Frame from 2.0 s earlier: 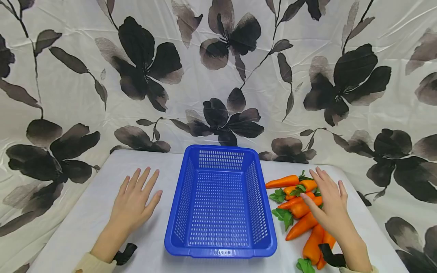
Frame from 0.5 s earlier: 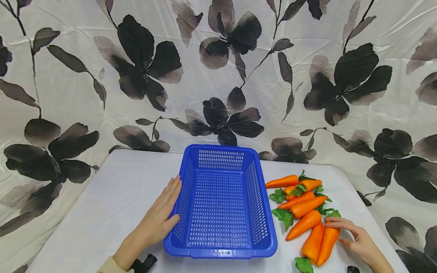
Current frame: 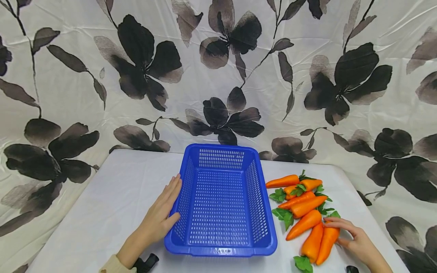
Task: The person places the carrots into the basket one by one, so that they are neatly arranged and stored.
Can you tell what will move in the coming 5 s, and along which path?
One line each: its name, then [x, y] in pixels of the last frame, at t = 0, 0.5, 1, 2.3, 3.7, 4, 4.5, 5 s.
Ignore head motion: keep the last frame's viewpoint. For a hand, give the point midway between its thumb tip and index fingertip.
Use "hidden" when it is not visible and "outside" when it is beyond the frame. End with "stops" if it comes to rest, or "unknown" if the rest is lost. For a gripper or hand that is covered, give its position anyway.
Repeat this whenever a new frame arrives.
orange toy carrot: [328, 242] [327, 241] [333, 233] [308, 159] [223, 147] [220, 155] [217, 168] [217, 170]
right hand: [321, 231] [321, 231] [326, 224] [307, 162] [222, 147] [220, 155] [219, 166] [221, 168]

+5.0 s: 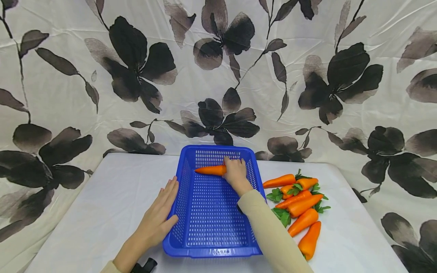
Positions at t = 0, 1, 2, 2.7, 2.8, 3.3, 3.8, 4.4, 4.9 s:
right hand: [218, 169] [216, 155] [251, 144] [309, 173] [310, 179] [313, 209] [313, 216] [311, 222] [308, 228]

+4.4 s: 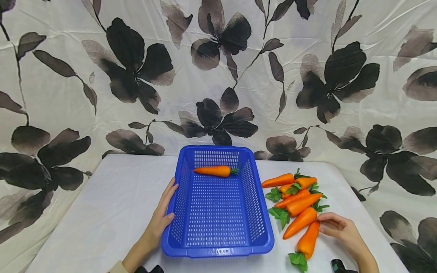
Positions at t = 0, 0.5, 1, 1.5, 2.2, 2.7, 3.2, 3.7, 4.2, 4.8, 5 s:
orange toy carrot: [308, 240] [307, 243] [303, 244] [305, 241] [308, 216] [292, 184] [264, 158] [237, 147] [216, 148] [212, 168] [212, 173]
right hand: [310, 221] [306, 227] [306, 233] [308, 231] [313, 212] [300, 186] [276, 159] [248, 149] [226, 149] [221, 165] [220, 170]

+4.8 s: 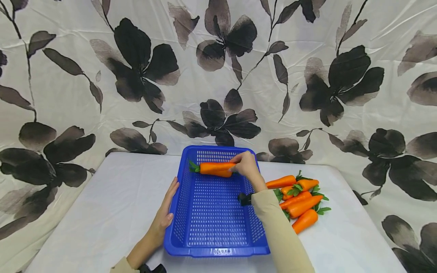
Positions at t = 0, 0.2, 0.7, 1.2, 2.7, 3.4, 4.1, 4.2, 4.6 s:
orange toy carrot: [214, 168] [214, 174] [214, 177] stops
right hand: [223, 166] [222, 171] [223, 177] [223, 178] [249, 145] [303, 155] [311, 192] [310, 197] [308, 206]

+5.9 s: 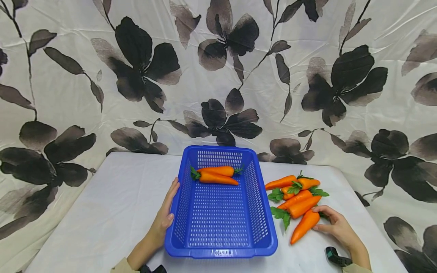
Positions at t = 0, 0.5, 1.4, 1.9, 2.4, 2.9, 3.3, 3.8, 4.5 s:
orange toy carrot: [306, 224] [307, 225] [311, 213] [309, 195] [297, 165] [271, 147] [245, 144] [221, 157] [214, 182]
right hand: [304, 216] [306, 218] [311, 209] [311, 195] [302, 169] [277, 148] [250, 145] [228, 158] [219, 180]

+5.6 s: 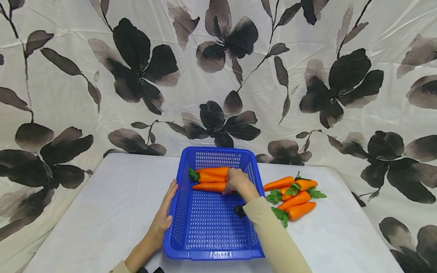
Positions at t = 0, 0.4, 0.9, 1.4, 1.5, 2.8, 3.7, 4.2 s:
right hand: [219, 186] [219, 178] [227, 161] [249, 152] [259, 151] [307, 192] [305, 205] [302, 209]

